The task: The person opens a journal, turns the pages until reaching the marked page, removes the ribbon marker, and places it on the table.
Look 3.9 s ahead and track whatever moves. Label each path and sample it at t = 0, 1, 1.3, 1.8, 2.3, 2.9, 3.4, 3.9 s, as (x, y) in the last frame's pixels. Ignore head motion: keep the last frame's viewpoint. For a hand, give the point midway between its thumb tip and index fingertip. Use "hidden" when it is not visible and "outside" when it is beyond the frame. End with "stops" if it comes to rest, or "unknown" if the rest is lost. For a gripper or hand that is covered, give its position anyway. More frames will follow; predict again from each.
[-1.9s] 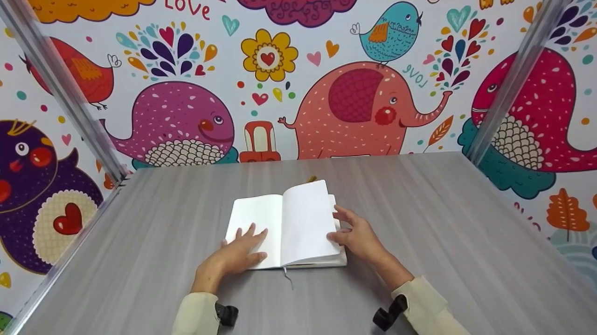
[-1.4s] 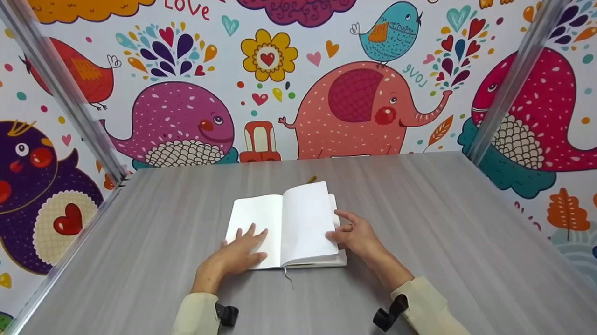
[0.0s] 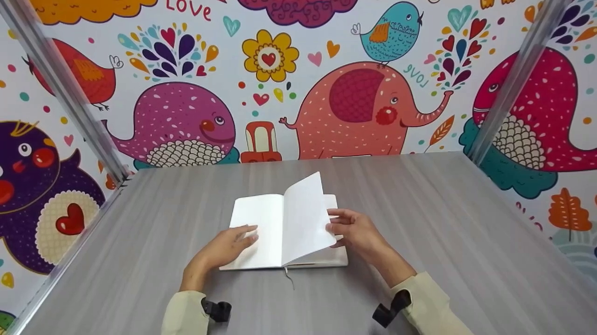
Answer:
left hand: (257, 236) (243, 221) (243, 220) (241, 218) (240, 218) (234, 216) (232, 216) (233, 225)
right hand: (325, 224) (307, 215) (297, 214) (282, 224) (271, 242) (272, 253) (272, 259) (276, 261)

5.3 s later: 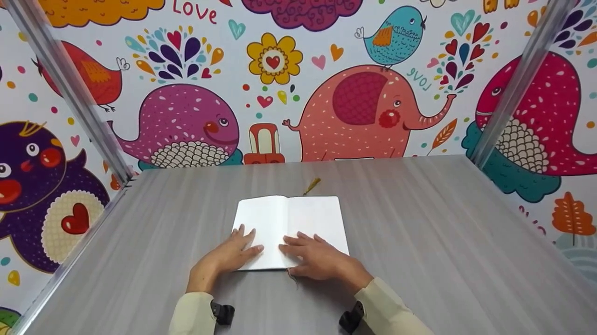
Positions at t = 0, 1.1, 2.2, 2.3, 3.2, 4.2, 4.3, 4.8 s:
left hand: (258, 243) (277, 251) (288, 251) stops
right hand: (284, 262) (314, 259) (313, 259) (313, 260) (313, 258) (325, 244) (325, 238) (329, 220)

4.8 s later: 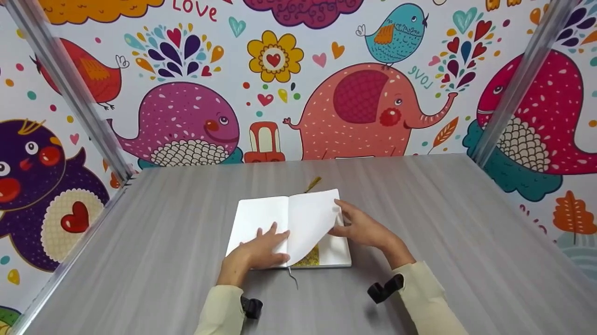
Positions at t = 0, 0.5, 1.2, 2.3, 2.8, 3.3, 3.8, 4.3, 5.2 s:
right hand: (330, 218) (339, 207) (336, 215) (327, 215) (314, 220) (310, 216) (294, 224) (285, 238) (277, 258)

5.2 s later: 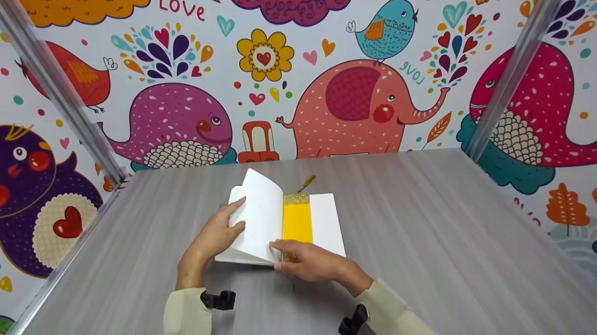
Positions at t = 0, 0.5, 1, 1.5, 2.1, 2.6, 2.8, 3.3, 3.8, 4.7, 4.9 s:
left hand: (245, 215) (247, 225) (259, 234) (261, 241) (271, 247) stops
right hand: (272, 258) (277, 265) (278, 269) (279, 270) (281, 272) (279, 272) (280, 268) (291, 246) (307, 235) (312, 246) (314, 246)

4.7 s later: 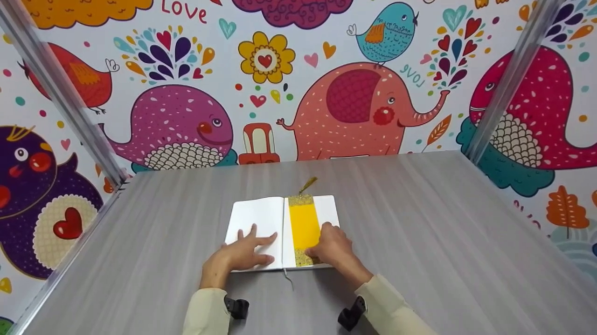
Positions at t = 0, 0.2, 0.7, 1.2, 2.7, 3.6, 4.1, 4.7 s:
yellow ribbon bookmark with tassel: (305, 230) (306, 230) (304, 229) (304, 226) (340, 209) (391, 199) (415, 203) (431, 212)
right hand: (313, 248) (314, 247) (313, 251) (317, 245) (353, 219) (405, 209) (430, 212) (446, 221)

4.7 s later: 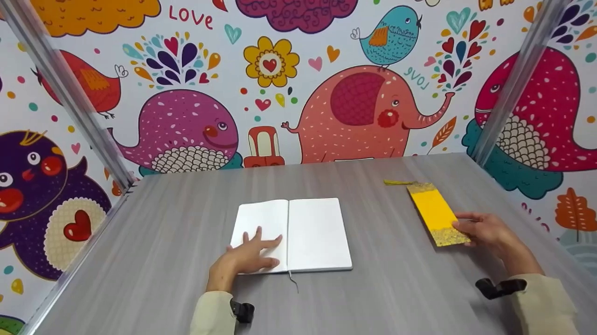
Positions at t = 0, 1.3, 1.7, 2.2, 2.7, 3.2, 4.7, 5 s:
right hand: (452, 224) (454, 242) (448, 230) (430, 216) (408, 213) (382, 220) (345, 245) (341, 251)

